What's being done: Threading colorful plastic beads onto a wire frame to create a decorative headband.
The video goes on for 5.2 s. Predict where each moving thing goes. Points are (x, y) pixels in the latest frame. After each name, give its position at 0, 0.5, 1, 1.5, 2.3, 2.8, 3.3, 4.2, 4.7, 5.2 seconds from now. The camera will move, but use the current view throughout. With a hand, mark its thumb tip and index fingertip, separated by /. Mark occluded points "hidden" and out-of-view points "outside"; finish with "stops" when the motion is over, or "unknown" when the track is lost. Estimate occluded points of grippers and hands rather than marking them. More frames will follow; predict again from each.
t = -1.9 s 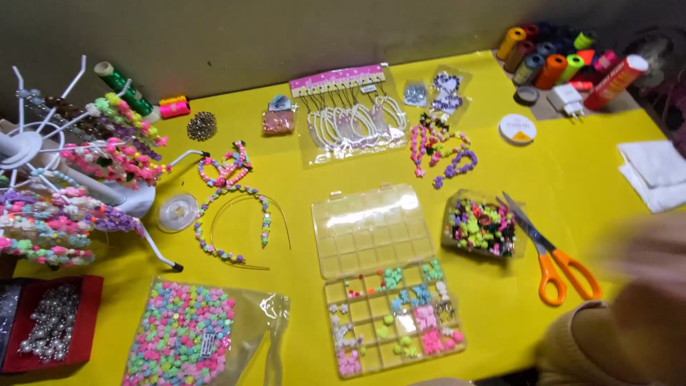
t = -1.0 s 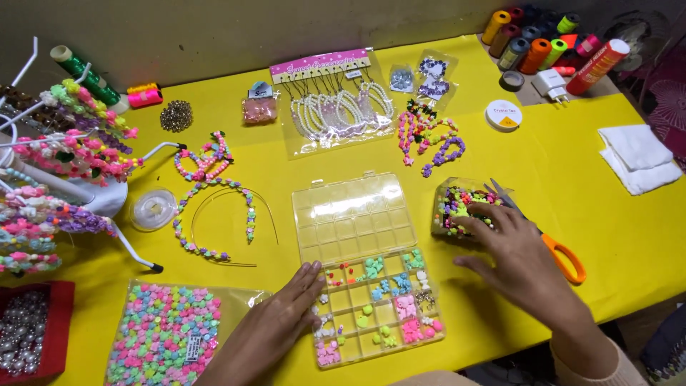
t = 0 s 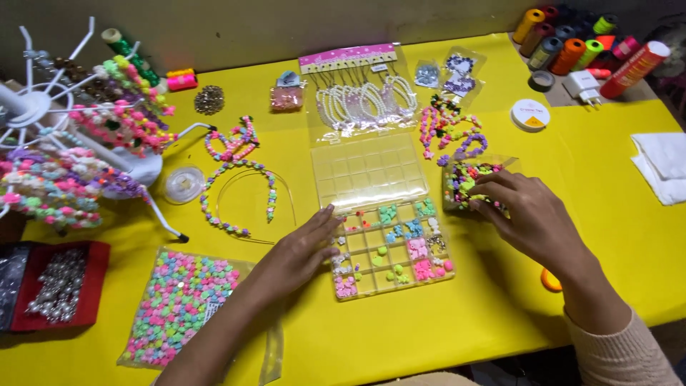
thin wire headband frame: (252, 172) (252, 172) (241, 179) (249, 178) (247, 155) (375, 213) (344, 209) (389, 291) (391, 322) (388, 320)
left hand: (336, 252)/(341, 217) (231, 205)/(226, 182) (219, 207)/(225, 190) (221, 203)/(231, 192) (221, 198)/(227, 186) (341, 230)/(343, 199) (378, 213)/(389, 220) (366, 229)/(370, 223) (375, 237)/(381, 234) (375, 240)/(382, 238)
right hand: (475, 206)/(472, 194) (505, 157)/(506, 144) (502, 164)/(506, 139) (398, 242)/(388, 210) (420, 220)/(406, 200) (408, 207)/(391, 196) (382, 234)/(371, 229) (500, 168)/(500, 165) (411, 229)/(402, 222) (401, 225)/(394, 214)

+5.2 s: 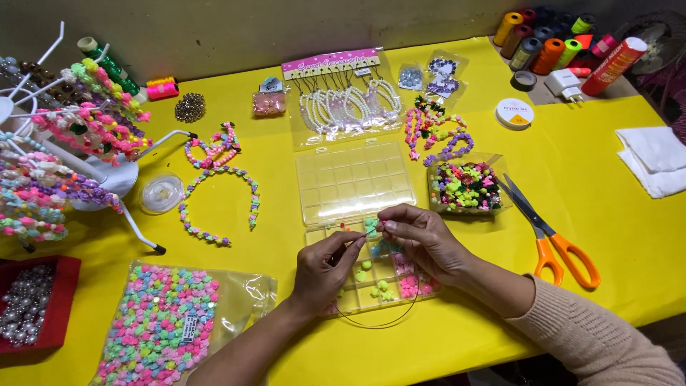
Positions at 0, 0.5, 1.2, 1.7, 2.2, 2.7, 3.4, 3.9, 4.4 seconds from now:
thin wire headband frame: (375, 325) (377, 325) (376, 328) (373, 343) (372, 341) (374, 336) (352, 255) (351, 256) (360, 274)
small pink bead: (381, 226) (380, 228) (377, 233) (374, 247) (370, 244) (374, 240) (344, 224) (346, 222) (361, 235)
left hand: (361, 241)/(369, 239) (360, 240)/(368, 239) (364, 243)/(370, 241) (369, 256)/(373, 249) (366, 257)/(368, 249) (368, 254)/(369, 242) (346, 235)/(357, 228) (347, 235)/(358, 230) (360, 246)/(370, 247)
right hand: (389, 225)/(381, 215) (388, 228)/(380, 218) (381, 233)/(378, 223) (381, 249)/(378, 243) (378, 249)/(373, 242) (380, 243)/(377, 239) (421, 206)/(423, 204) (464, 167)/(464, 164) (463, 177)/(461, 173)

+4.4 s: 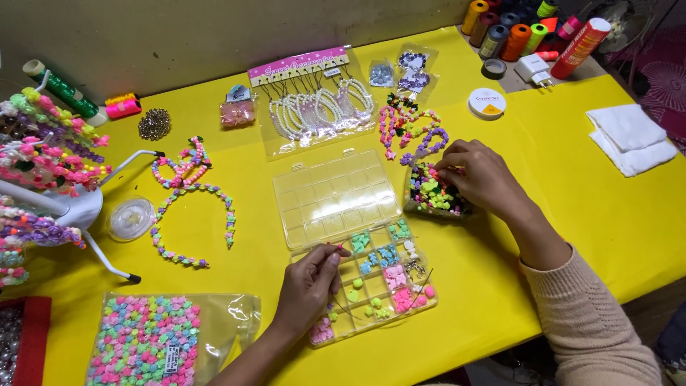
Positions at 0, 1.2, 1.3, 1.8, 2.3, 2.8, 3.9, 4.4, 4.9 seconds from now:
small clear tub of mixed beads: (437, 190) (407, 238) (383, 253) (364, 262) stops
thin wire headband frame: (341, 287) (298, 284) (299, 285) (308, 293) stops
small pink bead: (339, 247) (288, 241) (290, 242) (304, 252) (307, 255) (306, 253) stops
left hand: (339, 259)/(350, 258) (289, 256)/(306, 252) (291, 256)/(307, 253) (304, 266)/(319, 258) (307, 267)/(324, 261) (302, 265)/(320, 258) (302, 265)/(320, 258) (298, 262)/(315, 254) (299, 262)/(316, 254)
right hand: (439, 175)/(437, 171) (424, 204)/(396, 206) (404, 218)/(373, 223) (379, 257)/(375, 255) (352, 289)/(356, 287) (365, 284)/(353, 286) (387, 216)/(378, 209) stops

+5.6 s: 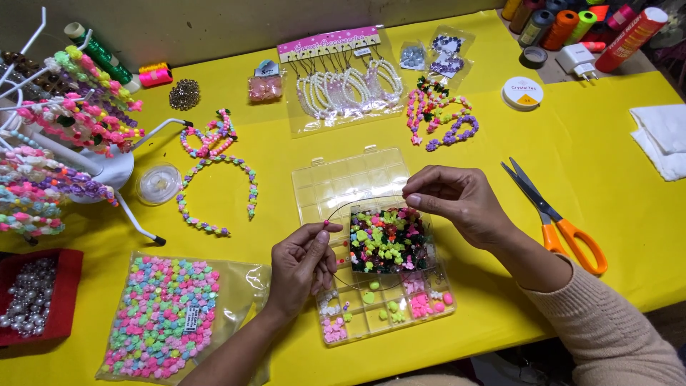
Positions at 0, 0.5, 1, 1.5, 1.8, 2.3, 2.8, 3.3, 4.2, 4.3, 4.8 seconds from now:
thin wire headband frame: (327, 262) (332, 263) (330, 262) (333, 263) (333, 264) (328, 260) (328, 260) (329, 260) (336, 263) (338, 264) (318, 251)
small pink bead: (326, 224) (331, 226) (328, 225) (332, 224) (332, 225) (324, 223) (326, 224) (326, 224) (335, 224) (337, 224) (312, 211)
small pink bead: (405, 196) (405, 200) (330, 220) (335, 220) (334, 220) (327, 218) (329, 218) (330, 219) (337, 220) (339, 221) (315, 205)
small pink bead: hidden hidden hidden hidden hidden (409, 191) (409, 192) (410, 192) (339, 217) (342, 218) (318, 199)
right hand: (411, 202)/(408, 191) (406, 205)/(402, 195) (412, 208)/(410, 209) (410, 224)/(413, 226) (409, 223)/(411, 225) (413, 194)/(406, 189) (413, 195)/(406, 189) (412, 194)/(407, 189) (402, 203)/(391, 203) (398, 205)/(387, 207) (538, 199)/(558, 205)

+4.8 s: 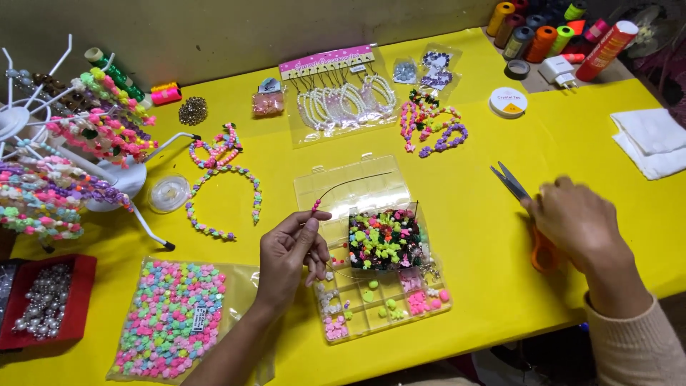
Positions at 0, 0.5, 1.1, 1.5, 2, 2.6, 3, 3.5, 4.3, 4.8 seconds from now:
thin wire headband frame: (319, 249) (327, 248) (363, 193) (336, 93) (385, 96) (379, 164) (347, 248) (342, 240) (335, 242) (348, 250)
orange-handled scissors: (536, 214) (498, 230) stops
left hand: (316, 225)/(330, 219) (324, 223)/(340, 217) (345, 182)/(309, 157) (617, 350)/(583, 302) (616, 348)/(606, 344) (345, 178)/(317, 131) (319, 218)/(338, 213) (302, 218)/(317, 219) (296, 216)/(309, 217) (311, 222)/(324, 222)
right hand: (525, 199)/(545, 205) (434, 204)/(429, 188) (429, 130)/(410, 150) (379, 57)/(374, 77) (424, 39)/(416, 60) (440, 103)/(426, 124) (398, 174)/(391, 198) (399, 185)/(393, 183) (367, 233)/(371, 233) (397, 183)/(392, 180)

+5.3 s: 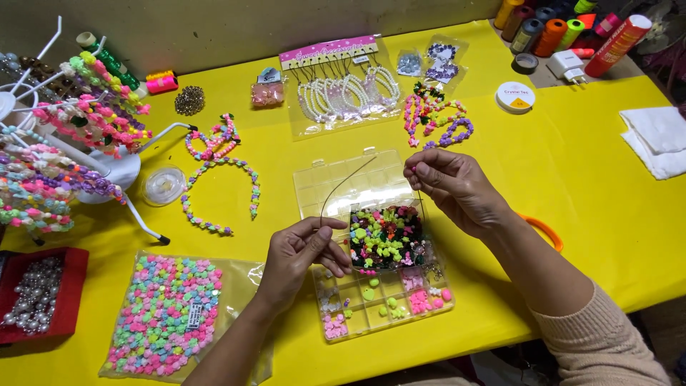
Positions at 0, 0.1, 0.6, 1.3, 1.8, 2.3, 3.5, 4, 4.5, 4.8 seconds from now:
thin wire headband frame: (364, 271) (367, 274) (365, 272) (364, 272) (365, 273) (367, 274) (350, 259) (340, 224) (351, 228) (352, 228)
left hand: (329, 229)/(346, 227) (332, 231)/(349, 229) (332, 230)/(347, 228) (330, 230)/(347, 228) (329, 229)/(346, 229) (328, 229)/(342, 225) (324, 226)/(334, 220) (316, 220)/(328, 215) (320, 222)/(332, 219) (320, 222)/(333, 219)
right hand: (421, 168)/(412, 161) (421, 169)/(411, 162) (422, 173)/(413, 166) (422, 174)/(413, 167) (422, 179)/(414, 170) (421, 194)/(413, 177) (419, 193)/(409, 180) (422, 211)/(427, 213) (436, 224)/(426, 226) (432, 220)/(426, 225)

